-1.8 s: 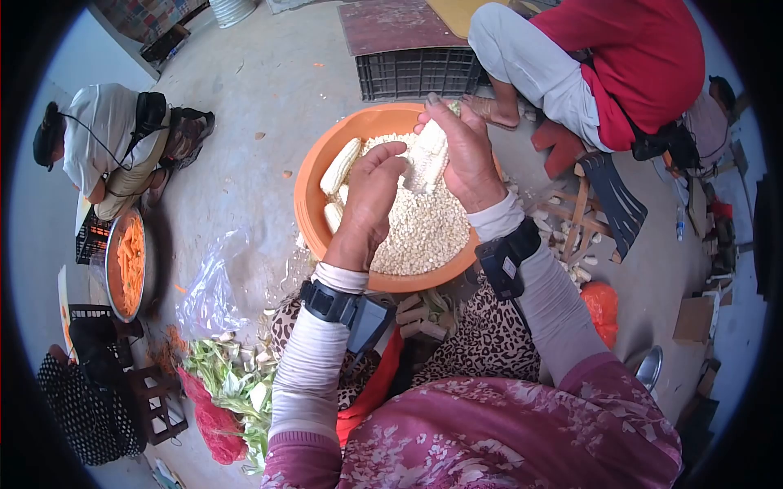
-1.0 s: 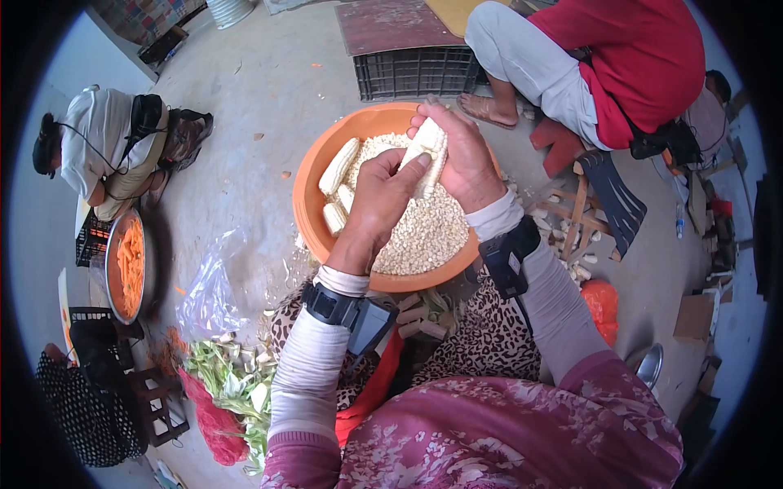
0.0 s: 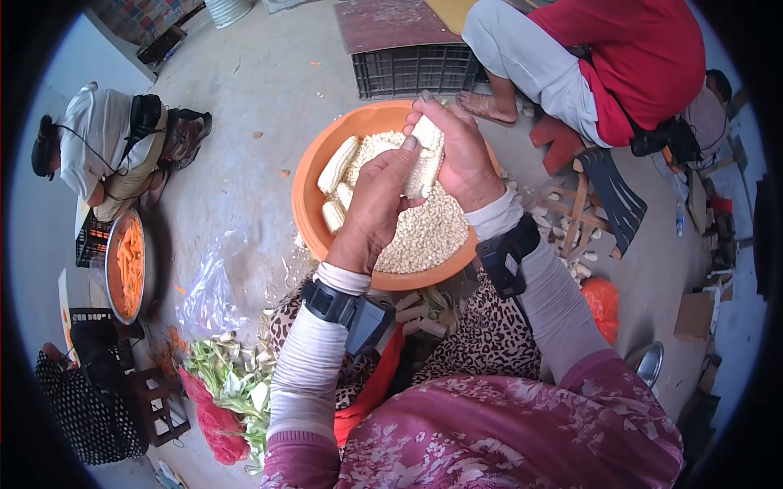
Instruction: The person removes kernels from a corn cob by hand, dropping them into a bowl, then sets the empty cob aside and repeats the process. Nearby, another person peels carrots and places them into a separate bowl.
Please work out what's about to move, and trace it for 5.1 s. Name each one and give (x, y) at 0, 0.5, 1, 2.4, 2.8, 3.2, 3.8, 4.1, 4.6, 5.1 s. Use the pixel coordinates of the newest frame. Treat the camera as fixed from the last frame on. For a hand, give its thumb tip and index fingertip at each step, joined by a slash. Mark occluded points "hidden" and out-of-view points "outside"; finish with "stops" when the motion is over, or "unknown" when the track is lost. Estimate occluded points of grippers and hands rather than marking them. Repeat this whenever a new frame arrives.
left hand: (408, 143)/(423, 151) (416, 149)/(428, 156) (431, 156)/(419, 156) (419, 154)/(427, 148) (402, 142)/(420, 147) (402, 146)/(415, 142) (416, 161)/(422, 144) (417, 158)/(421, 147) (407, 164)/(421, 145) (400, 155)/(413, 144)

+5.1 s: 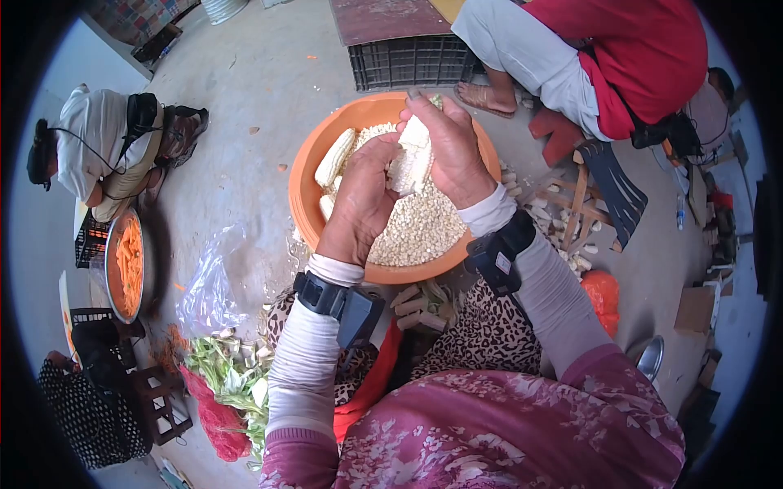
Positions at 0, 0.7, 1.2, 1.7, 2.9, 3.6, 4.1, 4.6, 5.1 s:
left hand: (395, 147)/(408, 136) (393, 143)/(409, 132) (399, 147)/(412, 133) (397, 133)/(413, 134) (418, 141)/(416, 137) (419, 140)/(418, 137) (421, 147)/(420, 141) (410, 134)/(415, 139) (405, 140)/(411, 138)

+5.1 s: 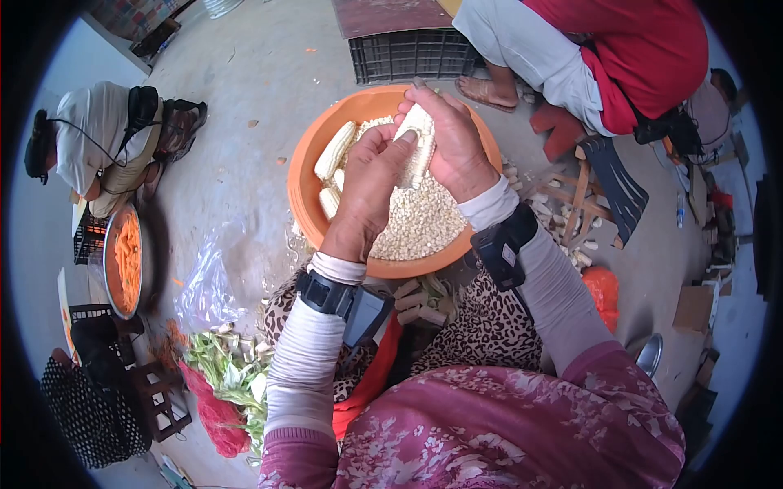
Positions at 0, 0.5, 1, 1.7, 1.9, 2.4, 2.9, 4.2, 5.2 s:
left hand: (407, 131)/(413, 129) (421, 133)/(414, 129) (412, 130)/(417, 130) (405, 125)/(415, 125) (396, 120)/(409, 124) (405, 131)/(410, 129) (394, 125)/(407, 124) (395, 137)/(409, 126) (395, 128)/(409, 127)

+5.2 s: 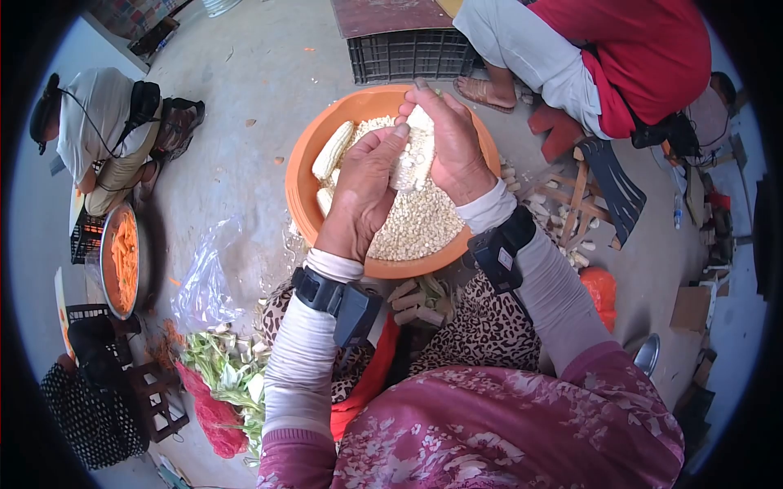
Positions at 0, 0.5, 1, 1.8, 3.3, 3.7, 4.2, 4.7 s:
partly shelled white corn cob: (415, 145) (413, 144) (408, 144) (410, 143) (397, 144) (397, 138) (392, 134) (402, 131)
left hand: (395, 128)/(409, 128) (398, 131)/(408, 125) (394, 133)/(404, 128) (397, 131)/(402, 130) (379, 141)/(389, 125) (386, 136)/(394, 124) (382, 140)/(389, 114) (388, 124)/(393, 123)
right hand: (421, 88)/(412, 96) (420, 85)/(415, 96) (414, 85)/(412, 94) (417, 84)/(413, 95) (394, 100)/(392, 104) (393, 98)/(396, 102) (395, 95)/(394, 101) (412, 90)/(408, 97)

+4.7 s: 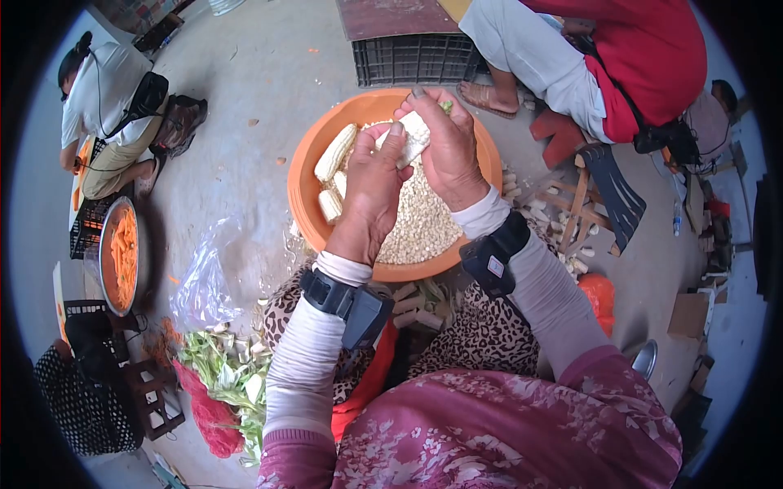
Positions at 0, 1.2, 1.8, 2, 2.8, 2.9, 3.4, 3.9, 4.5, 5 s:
left hand: (394, 128)/(398, 127) (398, 145)/(405, 131) (413, 128)/(411, 132) (413, 134)/(408, 132) (414, 133)/(412, 132) (419, 134)/(412, 133) (410, 128)/(414, 131) (421, 131)/(412, 138) (422, 135)/(410, 146) (402, 124)/(404, 145)

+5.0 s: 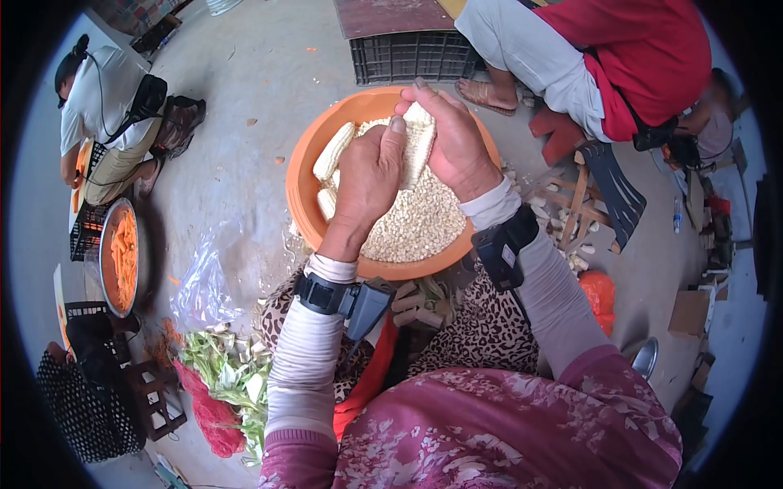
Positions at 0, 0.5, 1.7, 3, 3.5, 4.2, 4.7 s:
partly shelled white corn cob: (414, 144) (413, 141) (383, 131) (378, 137) (383, 138) (385, 142) (388, 142)
left hand: (398, 122)/(401, 143) (389, 118)/(417, 126) (354, 111)/(389, 120) (344, 115)/(382, 124) (348, 114)/(388, 126) (356, 113)/(383, 121) (360, 114)/(388, 121)
right hand: (420, 88)/(410, 93) (422, 76)/(407, 87) (393, 94)/(374, 106) (381, 113)/(367, 113) (389, 111)/(373, 107) (388, 123)/(372, 104) (385, 129)/(372, 103)

